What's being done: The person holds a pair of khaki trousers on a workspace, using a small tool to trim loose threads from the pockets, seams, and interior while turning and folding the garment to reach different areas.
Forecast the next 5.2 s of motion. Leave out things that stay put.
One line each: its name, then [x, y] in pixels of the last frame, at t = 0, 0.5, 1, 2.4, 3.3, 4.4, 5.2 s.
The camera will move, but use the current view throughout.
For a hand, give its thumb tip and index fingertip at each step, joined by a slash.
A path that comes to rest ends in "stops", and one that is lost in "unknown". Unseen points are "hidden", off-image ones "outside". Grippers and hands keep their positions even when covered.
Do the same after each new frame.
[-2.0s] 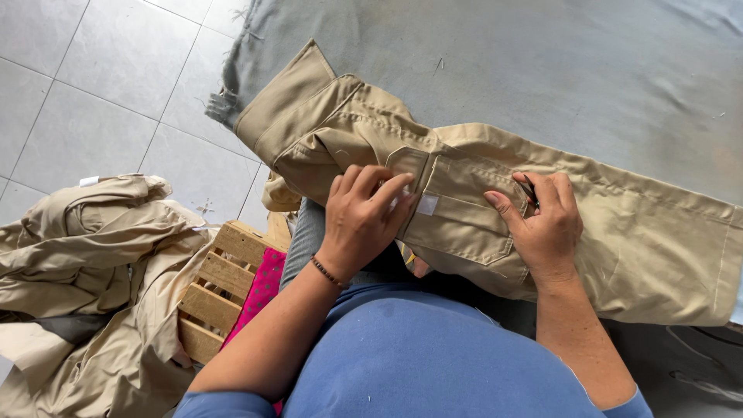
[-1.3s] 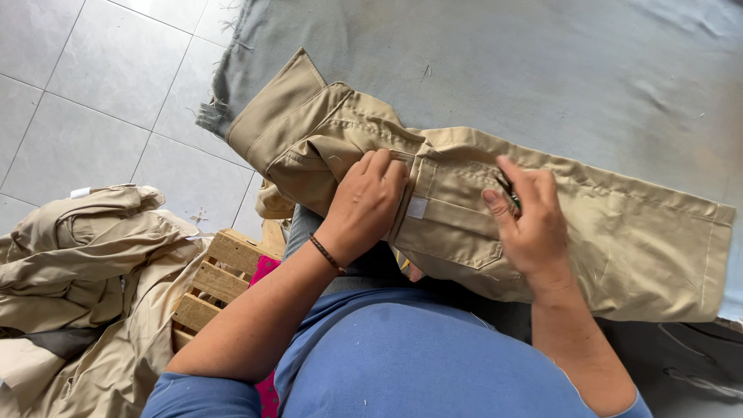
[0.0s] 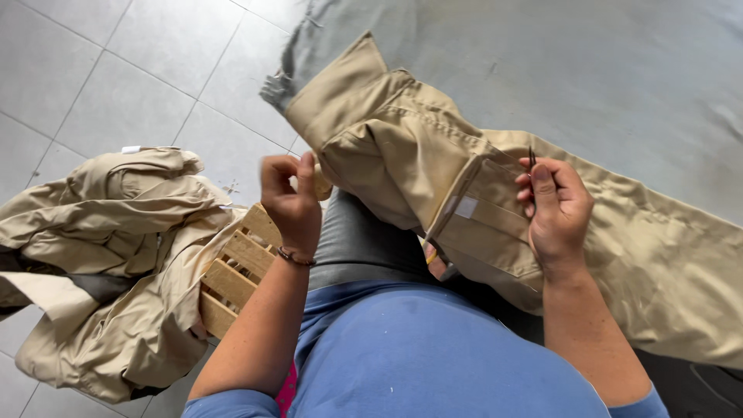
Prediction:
khaki garment with flap pockets: [493, 215] [493, 215] [502, 208] [499, 214] [499, 215] [561, 214] [561, 217]
small black thread snips: [532, 165] [526, 165] [520, 164] [510, 165] [512, 164] [482, 141] [494, 141]
left hand: [305, 161]/[303, 181] [217, 147]/[178, 144] [401, 141]/[392, 144] [450, 135]/[433, 139] [396, 105]/[394, 105] [429, 123]/[423, 135] [439, 135]/[428, 138]
right hand: [545, 170]/[529, 166] [534, 170]/[520, 173] [526, 172]/[516, 174] [514, 172]/[510, 175] [514, 174]/[511, 175] [465, 143]/[476, 135] [447, 163]/[479, 112]

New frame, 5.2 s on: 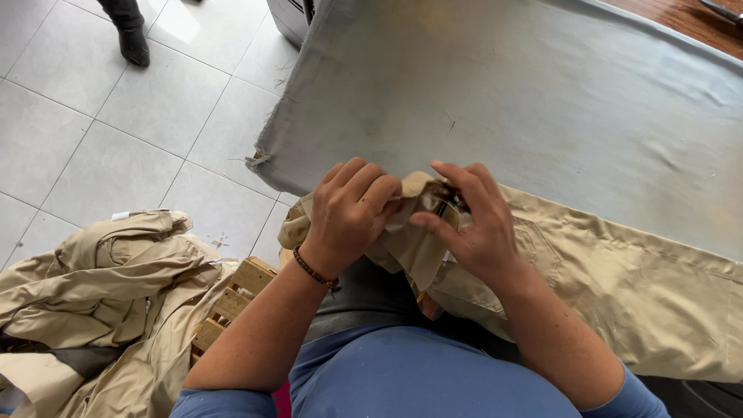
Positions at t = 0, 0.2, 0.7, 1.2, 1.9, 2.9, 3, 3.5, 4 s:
khaki garment with flap pockets: [525, 255] [525, 251] [536, 254] [544, 254] [556, 261] [560, 266] [560, 263] [563, 268] [572, 266]
small black thread snips: [453, 197] [451, 196] [446, 188] [452, 189] [468, 201] [487, 207] [500, 182] [462, 198] [465, 219]
left hand: [406, 194]/[395, 199] [412, 214]/[411, 200] [416, 197]/[424, 193] [421, 202]/[427, 190] [424, 202]/[435, 194] [430, 214]/[434, 205] [433, 214]/[438, 207] [437, 209]/[445, 208] [405, 213]/[411, 200]
right hand: [415, 220]/[437, 173] [418, 200]/[418, 199] [440, 197]/[450, 182] [445, 196]/[453, 188] [459, 201]/[466, 197] [445, 205]/[450, 198] [482, 181]/[465, 184] [459, 213]/[467, 198] [427, 230]/[440, 207]

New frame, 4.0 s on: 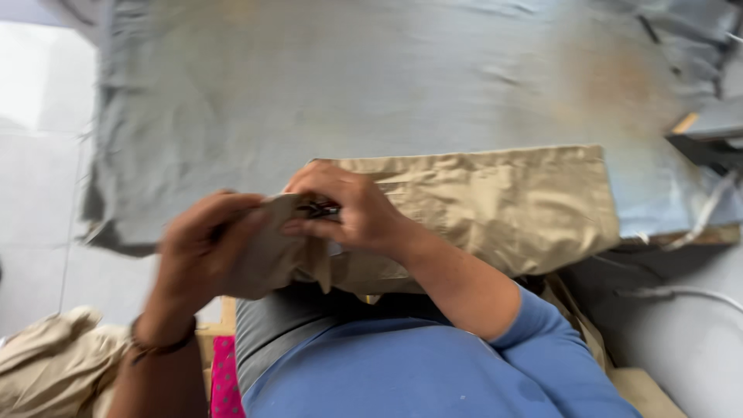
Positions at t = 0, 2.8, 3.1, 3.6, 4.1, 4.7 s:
khaki garment with flap pockets: [435, 215] [400, 124] [397, 144] [395, 139] [386, 148] [453, 148]
small black thread snips: [320, 209] hidden hidden hidden [663, 224] [663, 244]
right hand: [285, 234]/[290, 206] [690, 25]/[706, 6] [612, 58]/[614, 34] [567, 159]/[542, 143] [636, 215]/[637, 230] [622, 233]/[630, 240]

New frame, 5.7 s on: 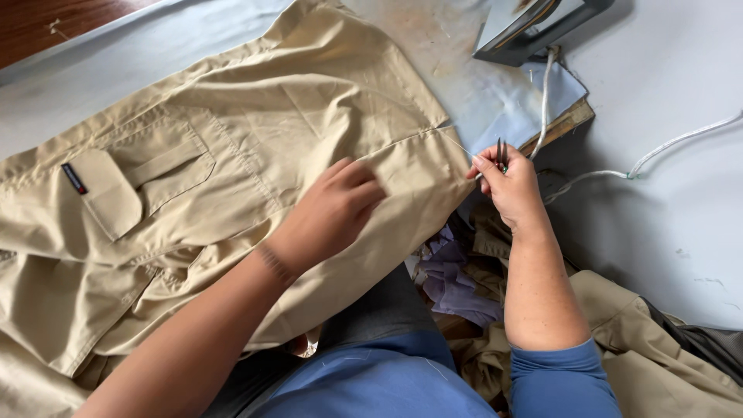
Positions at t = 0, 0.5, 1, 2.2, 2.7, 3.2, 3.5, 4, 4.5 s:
khaki garment with flap pockets: [244, 197] [251, 185] [244, 189] [227, 224] stops
small black thread snips: [502, 158] [503, 154] [445, 131] [733, 304] [543, 228] [499, 295] [500, 341] [505, 284] [388, 302]
left hand: [378, 209]/[381, 207] [447, 116]/[445, 116] [440, 109]/[440, 111] [426, 277]/[428, 266] [360, 341]/[362, 336] [443, 301]/[446, 295] [449, 279]/[452, 279] [320, 328]/[323, 313] [344, 357]/[341, 318]
right hand: [476, 163]/[476, 168] [475, 146]/[483, 137] [447, 141]/[454, 137] [696, 284]/[694, 281] [516, 232]/[519, 221] [471, 302]/[467, 304] [473, 358]/[472, 361] [468, 296]/[462, 299] [353, 328]/[344, 325]

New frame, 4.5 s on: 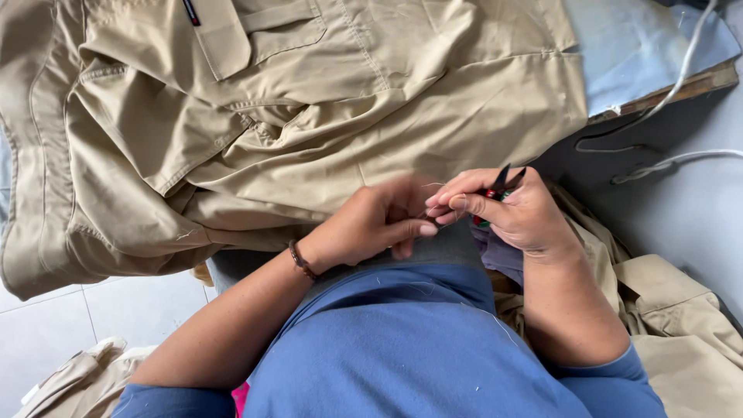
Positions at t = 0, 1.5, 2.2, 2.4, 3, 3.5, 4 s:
khaki garment with flap pockets: [296, 122] [296, 122] [303, 118] [297, 118] [295, 111] [291, 106] [309, 112]
small black thread snips: [500, 188] [472, 124] [327, 111] [301, 126] [229, 143] [220, 147] [529, 136]
left hand: [432, 239]/[433, 204] [220, 281]/[211, 300] [204, 151]/[196, 159] [199, 152]/[192, 158] [199, 149]/[194, 158] [168, 145]/[174, 154] [180, 186]/[169, 172]
right hand: [455, 208]/[441, 207] [437, 113]/[435, 102] [297, 126]/[296, 122] [271, 146]/[270, 116] [234, 158]/[229, 144] [225, 163]/[221, 146] [493, 133]/[504, 137]

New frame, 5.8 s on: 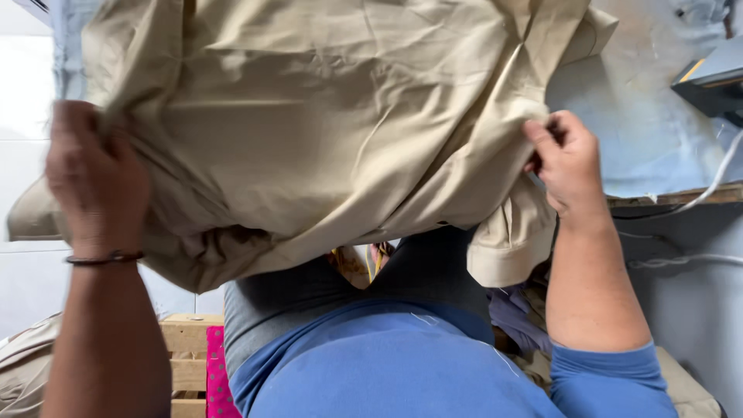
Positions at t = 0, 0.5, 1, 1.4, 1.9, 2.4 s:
khaki garment with flap pockets: [325, 128] [307, 106] [327, 110] [324, 107] [316, 107] [400, 113]
small black thread snips: [555, 135] [636, 34] [544, 110] [488, 156] [533, 185] hidden
right hand: [530, 130]/[539, 143] [609, 27]/[620, 51] [564, 67]/[560, 65] [493, 158]/[479, 128] [490, 192]/[494, 174] [565, 149]/[568, 150]

